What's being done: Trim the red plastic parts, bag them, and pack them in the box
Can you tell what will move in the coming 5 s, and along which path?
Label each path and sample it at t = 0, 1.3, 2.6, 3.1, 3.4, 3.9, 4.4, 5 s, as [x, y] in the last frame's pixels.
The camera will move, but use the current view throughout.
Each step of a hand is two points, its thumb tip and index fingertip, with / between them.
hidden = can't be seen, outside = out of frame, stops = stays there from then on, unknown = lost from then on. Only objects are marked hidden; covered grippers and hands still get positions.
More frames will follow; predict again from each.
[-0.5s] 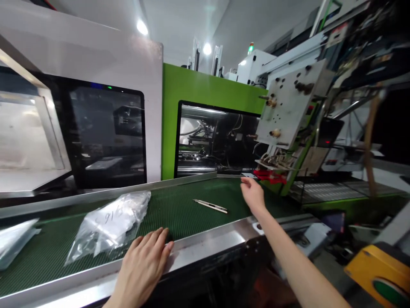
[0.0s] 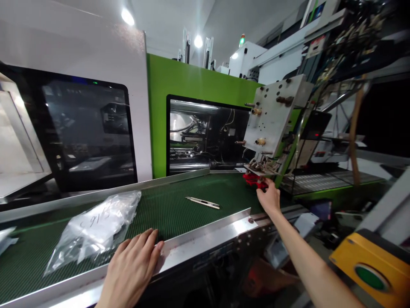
cream-handled trimming knife: [203, 203] [203, 203] [203, 203] [186, 251] [167, 303] outside outside outside
red plastic part: [259, 182] [254, 189] outside hidden hidden hidden hidden hidden
red plastic part: [251, 179] [244, 185] [195, 193] stops
left hand: [160, 249]/[160, 237] [161, 246]/[159, 236] outside outside outside unknown
right hand: [257, 183]/[263, 179] [243, 192]/[246, 187] outside unknown

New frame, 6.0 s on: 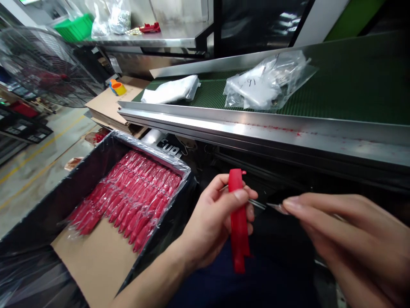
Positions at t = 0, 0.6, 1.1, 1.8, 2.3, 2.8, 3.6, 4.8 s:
cream-handled trimming knife: [282, 209] [307, 204] [316, 206] [312, 210] [311, 210] [306, 210] [292, 247] hidden
red plastic part: [239, 221] [245, 244] [242, 247] [242, 250] [246, 252] [249, 254] [234, 204] [354, 91]
left hand: [248, 192]/[244, 186] [279, 229]/[257, 216] [269, 230]/[261, 222] [257, 232]/[266, 221] [256, 226]/[266, 224] [256, 223]/[269, 224] [230, 174]/[243, 174] outside
right hand: [309, 235]/[283, 212] [305, 221]/[273, 197] [311, 224]/[282, 202] [301, 223]/[276, 200] [304, 227]/[281, 210] [308, 229]/[283, 213] [296, 248]/[283, 232] unknown

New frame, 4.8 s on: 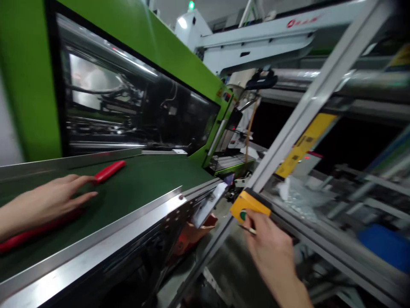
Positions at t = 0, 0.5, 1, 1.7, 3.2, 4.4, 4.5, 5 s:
cream-handled trimming knife: [249, 230] [245, 231] outside hidden hidden hidden hidden hidden
red plastic part: [108, 172] [123, 202] [151, 257] hidden hidden hidden hidden hidden
right hand: [246, 218]/[244, 214] [249, 216]/[244, 213] outside/[161, 278] unknown

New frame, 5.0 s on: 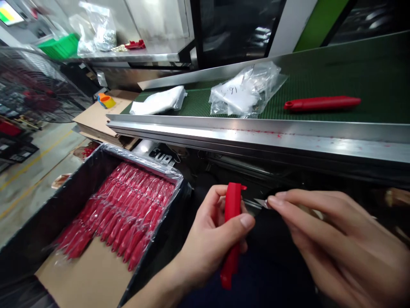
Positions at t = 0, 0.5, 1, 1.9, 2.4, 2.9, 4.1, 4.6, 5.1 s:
cream-handled trimming knife: [298, 209] [298, 207] [297, 209] [291, 210] [288, 208] hidden [263, 234] [328, 154] [385, 109]
red plastic part: [232, 234] [238, 244] [241, 250] [246, 265] [243, 271] [255, 287] [227, 200] [219, 194] hidden
left hand: [255, 214]/[242, 200] [265, 222]/[249, 210] [254, 225]/[260, 218] [245, 217]/[283, 232] [240, 226]/[293, 254] [245, 249]/[289, 286] [218, 168]/[236, 167] [216, 163]/[232, 161] unknown
right hand: [295, 224]/[270, 205] [290, 219]/[263, 200] [301, 227]/[279, 210] [304, 234]/[283, 215] [304, 224]/[279, 220] unknown

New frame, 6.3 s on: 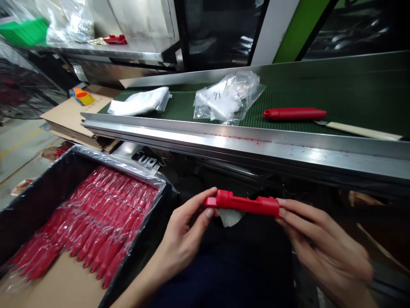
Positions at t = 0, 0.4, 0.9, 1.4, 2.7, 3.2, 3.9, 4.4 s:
red plastic part: [243, 204] [240, 201] [239, 206] [233, 199] [204, 197] [194, 203] [179, 212] [194, 207]
small clear plastic bag: hidden hidden hidden hidden hidden [222, 117] [207, 175] [215, 213]
left hand: [214, 209]/[216, 189] [213, 212]/[217, 192] [204, 202]/[211, 199] [199, 198]/[205, 196] [210, 202]/[212, 179] unknown
right hand: [285, 224]/[278, 215] [271, 217]/[268, 213] [273, 215]/[266, 212] [269, 208]/[257, 203] [229, 143]/[220, 144] [217, 116]/[223, 116] [208, 184]/[202, 188] [222, 202]/[219, 193]

